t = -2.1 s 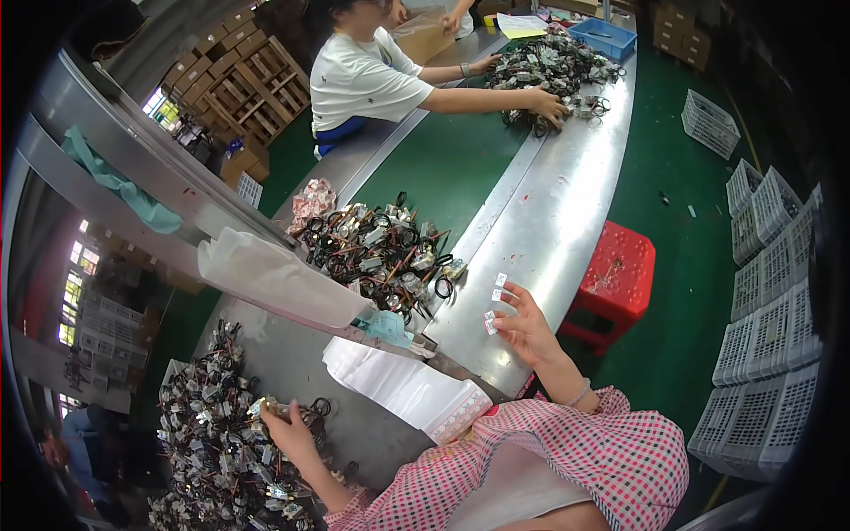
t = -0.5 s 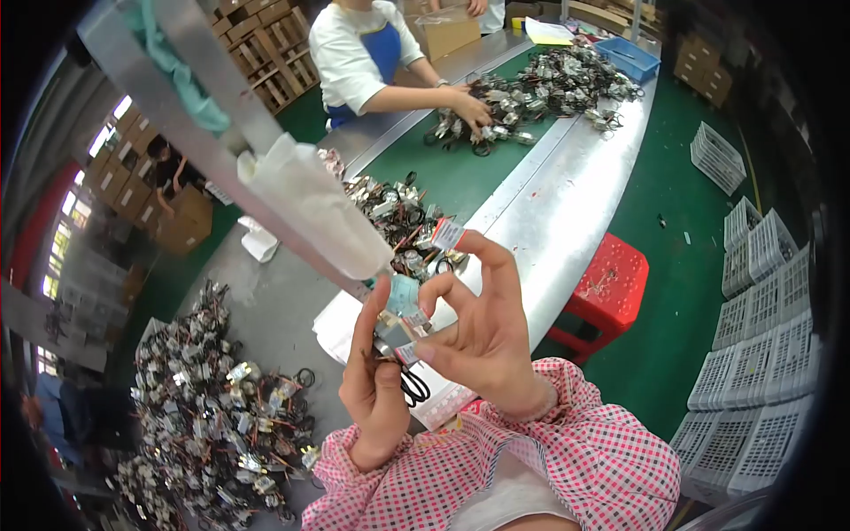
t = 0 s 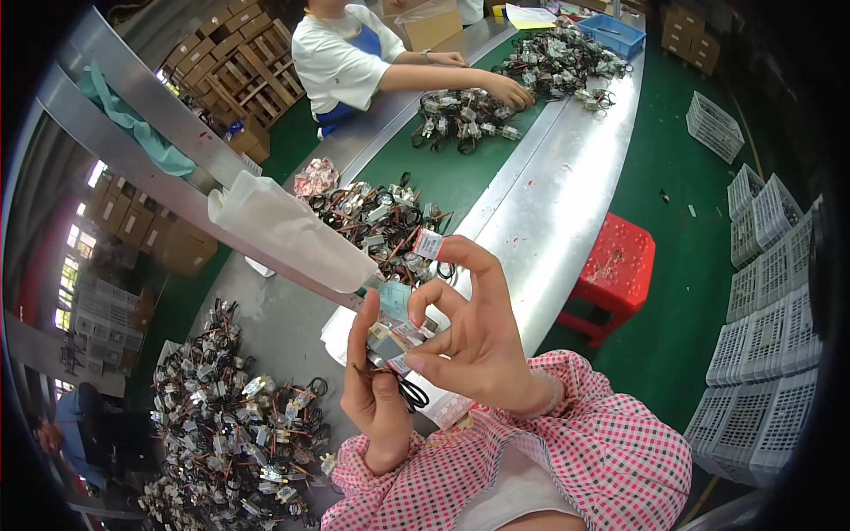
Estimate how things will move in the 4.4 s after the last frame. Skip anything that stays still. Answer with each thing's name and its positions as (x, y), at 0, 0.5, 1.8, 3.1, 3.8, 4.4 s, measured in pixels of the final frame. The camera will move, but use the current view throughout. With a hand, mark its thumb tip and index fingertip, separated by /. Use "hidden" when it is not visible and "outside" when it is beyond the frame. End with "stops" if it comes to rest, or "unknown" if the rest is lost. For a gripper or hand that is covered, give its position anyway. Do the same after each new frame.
metal thermostat with coiled black tube: (386, 345) (388, 346) (391, 349) (383, 347) (385, 351) (368, 355)
small red-and-white sticker label: (401, 362) (401, 362) (402, 368) (396, 363) (396, 369) (383, 366)
small red-and-white sticker label: (426, 329) (425, 330) (410, 332) (404, 329) (409, 334) hidden
small red-and-white sticker label: (430, 244) (430, 244) (446, 242) (439, 241) (463, 257) (457, 304)
left hand: (377, 377)/(349, 312) (377, 375)/(350, 311) (386, 372)/(355, 312) (379, 375)/(347, 311) (380, 377)/(347, 314) (392, 362)/(332, 328)
right hand: (412, 358)/(443, 239) (414, 355)/(440, 240) (415, 365)/(453, 242) (411, 362)/(446, 242) (414, 358)/(466, 261) (416, 364)/(443, 334)

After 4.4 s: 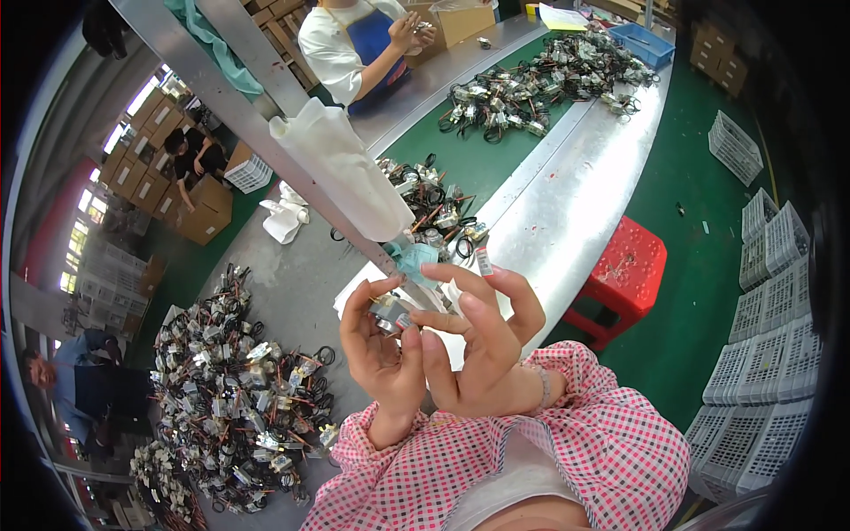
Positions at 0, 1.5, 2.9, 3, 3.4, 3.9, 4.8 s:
metal thermostat with coiled black tube: hidden (269, 343) (391, 324) (400, 323) (412, 310) (413, 307) (417, 305)
small red-and-white sticker label: hidden hidden (450, 323) (439, 330) (428, 321) stops
small red-and-white sticker label: (485, 262) (631, 245) (487, 209) (486, 212) (468, 213) stops
left hand: (412, 322)/(356, 282) (261, 345)/(261, 341) (382, 352)/(365, 282) (386, 345)/(371, 277) (394, 328)/(382, 274) (401, 327)/(382, 273) (407, 321)/(389, 271)
right hand: (437, 322)/(472, 284) (593, 270)/(630, 250) (463, 322)/(496, 204) (456, 329)/(493, 206) (440, 321)/(474, 216) (438, 323)/(479, 210) (439, 318)/(479, 210)

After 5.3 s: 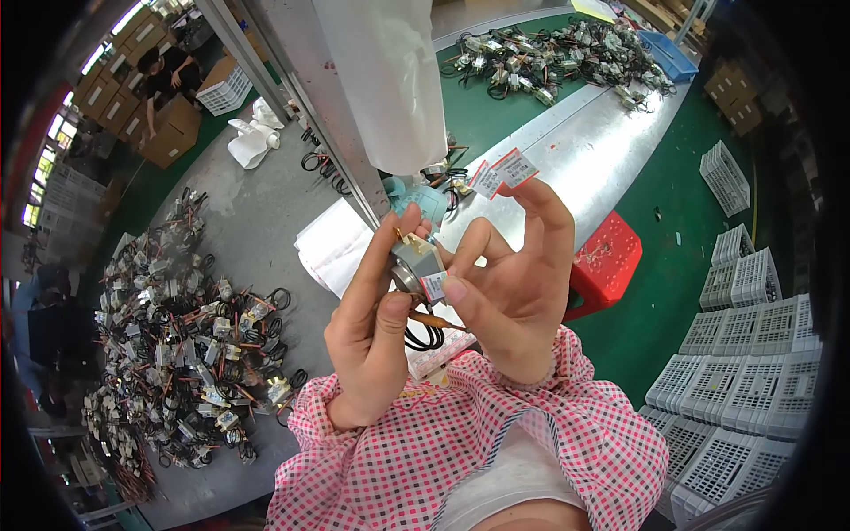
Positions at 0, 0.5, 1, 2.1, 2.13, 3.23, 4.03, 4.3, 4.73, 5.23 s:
metal thermostat with coiled black tube: (417, 265) (414, 266) (417, 263) (415, 263) (414, 262) (395, 270) (344, 86) hidden hidden hidden
small red-and-white sticker label: (434, 285) (432, 286) (434, 284) (431, 284) (431, 283) (411, 279) hidden hidden hidden hidden
small red-and-white sticker label: (485, 181) (482, 182) (487, 182) (482, 179) (481, 178) (453, 252) hidden hidden hidden (633, 189)
small red-and-white sticker label: (514, 167) (509, 172) (511, 172) (508, 167) (507, 166) (478, 225) (603, 207) (623, 204) (647, 202) (684, 225)
left hand: (399, 287)/(382, 215) (397, 289)/(380, 218) (397, 288)/(381, 217) (398, 286)/(382, 215) (398, 286)/(381, 214) (407, 291)/(375, 236) (355, 90)/(342, 56) (384, 106)/(384, 86) (249, 280)/(239, 278) (281, 309)/(271, 290)
right hand: (446, 284)/(522, 170) (446, 283)/(524, 172) (449, 278)/(518, 177) (447, 280)/(518, 173) (446, 281)/(516, 173) (433, 290)/(487, 241) (499, 262)/(539, 233) (494, 261)/(528, 232) (599, 205)/(639, 202) (587, 225)/(668, 208)

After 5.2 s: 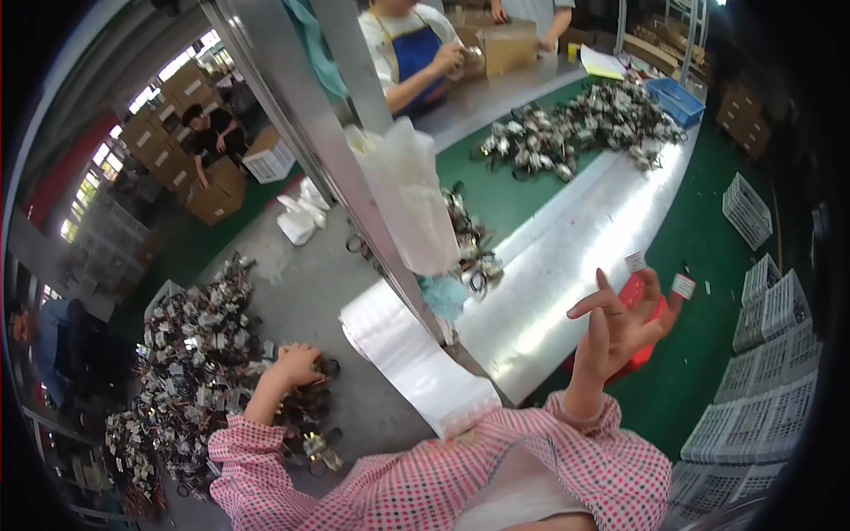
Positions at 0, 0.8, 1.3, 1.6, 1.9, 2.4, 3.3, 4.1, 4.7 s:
metal thermostat with coiled black tube: (316, 365) (287, 323) (462, 362) (456, 351) (428, 345) (448, 333) (449, 325) (443, 324) (432, 329)
small red-and-white sticker label: (635, 262) (500, 301) (533, 313) (522, 311) (509, 309) (477, 343) (465, 346) (459, 342) (451, 344)
small red-and-white sticker label: (683, 285) (597, 296) (593, 327) (545, 294) (562, 244) (534, 237) (515, 244) (503, 248) (509, 276)
left hand: (323, 374)/(315, 356) (249, 342)/(261, 294) (446, 392)/(417, 359) (471, 380)/(450, 314) (465, 368)/(405, 283) (432, 365)/(408, 279) (431, 342)/(418, 282) (426, 338)/(412, 283) (423, 352)/(402, 294)
right hand: (595, 300)/(668, 273) (474, 379)/(595, 280) (479, 368)/(604, 322) (477, 342)/(551, 288) (514, 318)/(567, 249) (485, 342)/(541, 241) (474, 344)/(525, 244) (471, 337)/(515, 243) (473, 346)/(531, 304)

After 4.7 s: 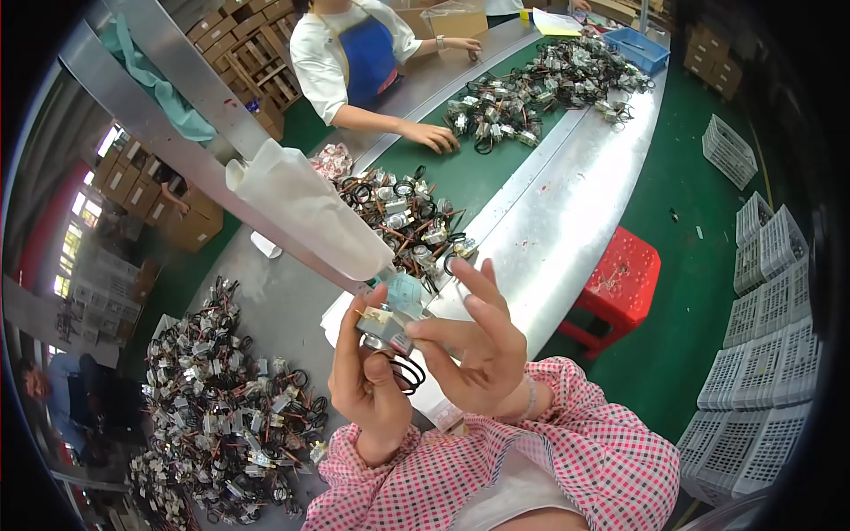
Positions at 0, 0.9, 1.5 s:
metal thermostat with coiled black tube: (382, 329) (206, 296) hidden
small red-and-white sticker label: (450, 264) (515, 379) (510, 273)
left hand: (373, 355)/(350, 298) (233, 304)/(192, 296) (325, 212)/(313, 187)
right hand: (430, 340)/(473, 292) (445, 396)/(506, 346) (619, 361)/(521, 269)

